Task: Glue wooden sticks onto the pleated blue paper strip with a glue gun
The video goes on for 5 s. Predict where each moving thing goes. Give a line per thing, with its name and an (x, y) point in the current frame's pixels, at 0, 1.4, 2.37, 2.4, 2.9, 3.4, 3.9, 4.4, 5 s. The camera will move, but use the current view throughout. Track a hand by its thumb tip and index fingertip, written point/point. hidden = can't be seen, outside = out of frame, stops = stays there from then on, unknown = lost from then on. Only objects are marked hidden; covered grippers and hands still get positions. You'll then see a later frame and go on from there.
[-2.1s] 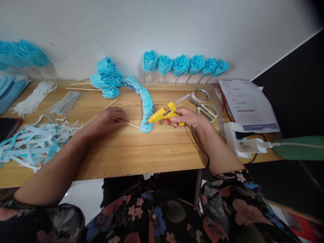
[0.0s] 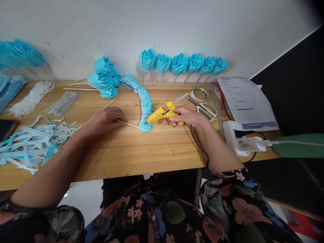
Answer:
yellow glue gun: (164, 112) (164, 111) (164, 111) (164, 111) (169, 102) (172, 98) (197, 88) (192, 85) (170, 97)
right hand: (168, 120)/(165, 122) (168, 119)/(164, 122) (168, 119)/(164, 121) (168, 119)/(164, 121) (172, 107)/(165, 109) (173, 104)/(168, 102) (195, 92)/(191, 94) (190, 88)/(187, 90) (169, 102)/(167, 104)

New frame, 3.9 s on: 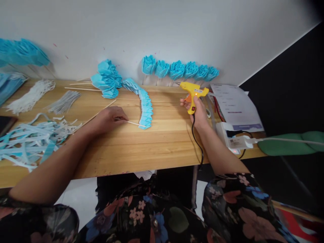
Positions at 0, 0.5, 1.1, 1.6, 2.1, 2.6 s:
yellow glue gun: (193, 91) (188, 89) (169, 99) (168, 99) (168, 99) (174, 95)
right hand: (191, 95)/(188, 97) (187, 91)/(184, 93) (168, 103)/(165, 105) (167, 104)/(164, 107) (167, 104)/(164, 107) (174, 100)/(169, 101)

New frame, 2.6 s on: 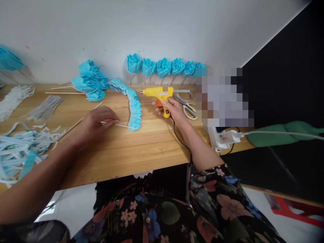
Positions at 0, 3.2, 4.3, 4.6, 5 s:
yellow glue gun: (160, 95) (192, 79) (184, 81) (166, 90) (165, 89)
right hand: (160, 99)/(157, 101) (191, 88)/(178, 91) (184, 82)/(174, 88) (164, 90)/(162, 94) (164, 91)/(161, 93)

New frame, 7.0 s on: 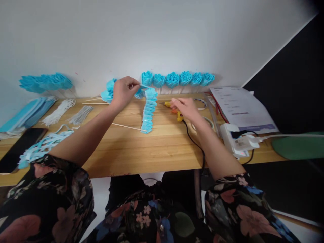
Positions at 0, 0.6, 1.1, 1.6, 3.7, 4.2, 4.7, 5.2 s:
pleated blue paper strip: (151, 99) (151, 98) (146, 87) (143, 86) (139, 103) (143, 107) (142, 106) (144, 109)
left hand: (137, 88)/(140, 87) (137, 82)/(138, 82) (132, 49)/(126, 54) (125, 48)/(124, 52) (128, 76)/(131, 75) (131, 99)/(134, 99) (126, 83)/(129, 83) (127, 77)/(130, 77)
right hand: (172, 98)/(169, 106) (153, 93)/(154, 94) (152, 86)/(151, 89) (148, 98)/(146, 93) (133, 148)/(122, 140) (160, 112)/(155, 110) (153, 106)/(151, 107) (155, 111)/(154, 113)

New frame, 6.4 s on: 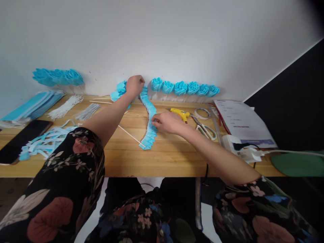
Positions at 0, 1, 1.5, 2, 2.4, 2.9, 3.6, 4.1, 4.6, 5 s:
wooden stick: (130, 135) (130, 135) (130, 135) (130, 135) (130, 135) (130, 135) (133, 135) (135, 136) (137, 136) (138, 136)
left hand: (140, 84)/(143, 83) (142, 122)/(142, 125) (137, 123)/(137, 125) (118, 117)/(115, 119) (114, 116)/(114, 117) (113, 116)/(114, 117) (132, 123)/(132, 127) (133, 135)/(134, 135) (135, 132)/(133, 138) (137, 133)/(134, 139)

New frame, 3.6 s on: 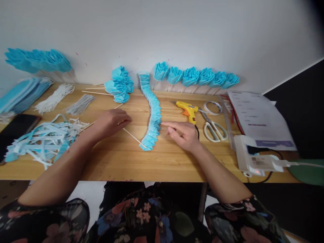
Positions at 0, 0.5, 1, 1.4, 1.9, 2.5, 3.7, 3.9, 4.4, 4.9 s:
yellow glue gun: (188, 109) (188, 109) (188, 109) (188, 109) (188, 109) (187, 108) (191, 91) (188, 101) stops
left hand: (129, 120)/(130, 123) (131, 134)/(132, 133) (134, 131)/(131, 137) (135, 133)/(133, 138) stops
right hand: (169, 128)/(160, 126) (168, 128)/(159, 127) (167, 129)/(159, 127) (167, 129)/(158, 127) (208, 102)/(201, 102) (189, 118)/(196, 106) (198, 91)/(184, 100) (190, 101)/(181, 107) (187, 105)/(180, 105) (188, 103)/(182, 105)

